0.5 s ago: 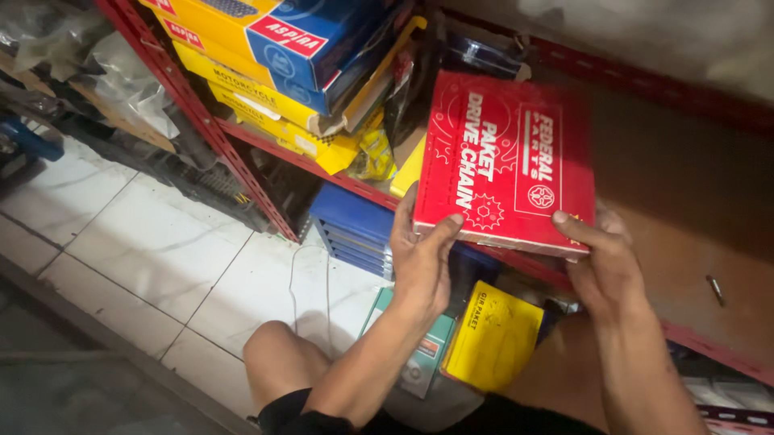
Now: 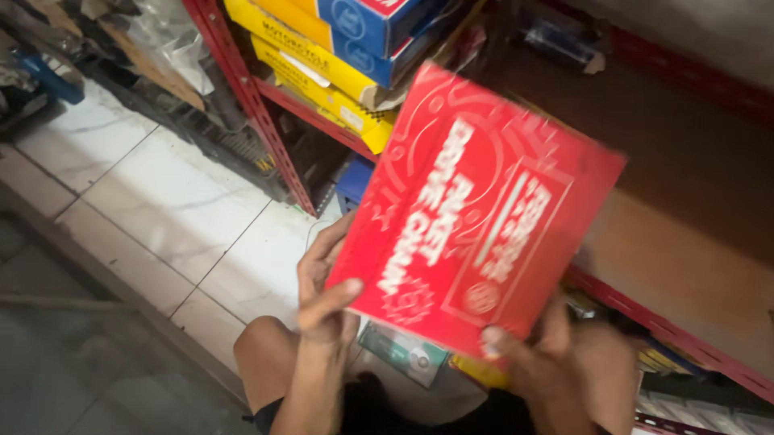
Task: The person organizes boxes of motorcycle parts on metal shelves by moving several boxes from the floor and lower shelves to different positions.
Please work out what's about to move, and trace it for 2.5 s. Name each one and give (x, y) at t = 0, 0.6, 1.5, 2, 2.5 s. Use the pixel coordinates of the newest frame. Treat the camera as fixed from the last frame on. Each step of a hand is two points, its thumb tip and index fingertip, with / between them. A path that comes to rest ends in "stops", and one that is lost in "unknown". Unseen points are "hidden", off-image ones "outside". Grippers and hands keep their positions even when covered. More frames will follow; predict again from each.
red Federal drive chain box: (472, 215) (322, 294) (342, 292) (360, 309) (402, 329)
left hand: (357, 286)/(357, 215) (237, 310)/(255, 283) (279, 291)/(297, 304) (299, 306)/(306, 314) (371, 312)/(360, 321)
right hand: (493, 331)/(527, 266) (339, 347)/(351, 303) (357, 325)/(354, 319) (375, 334)/(372, 328) (409, 356)/(406, 349)

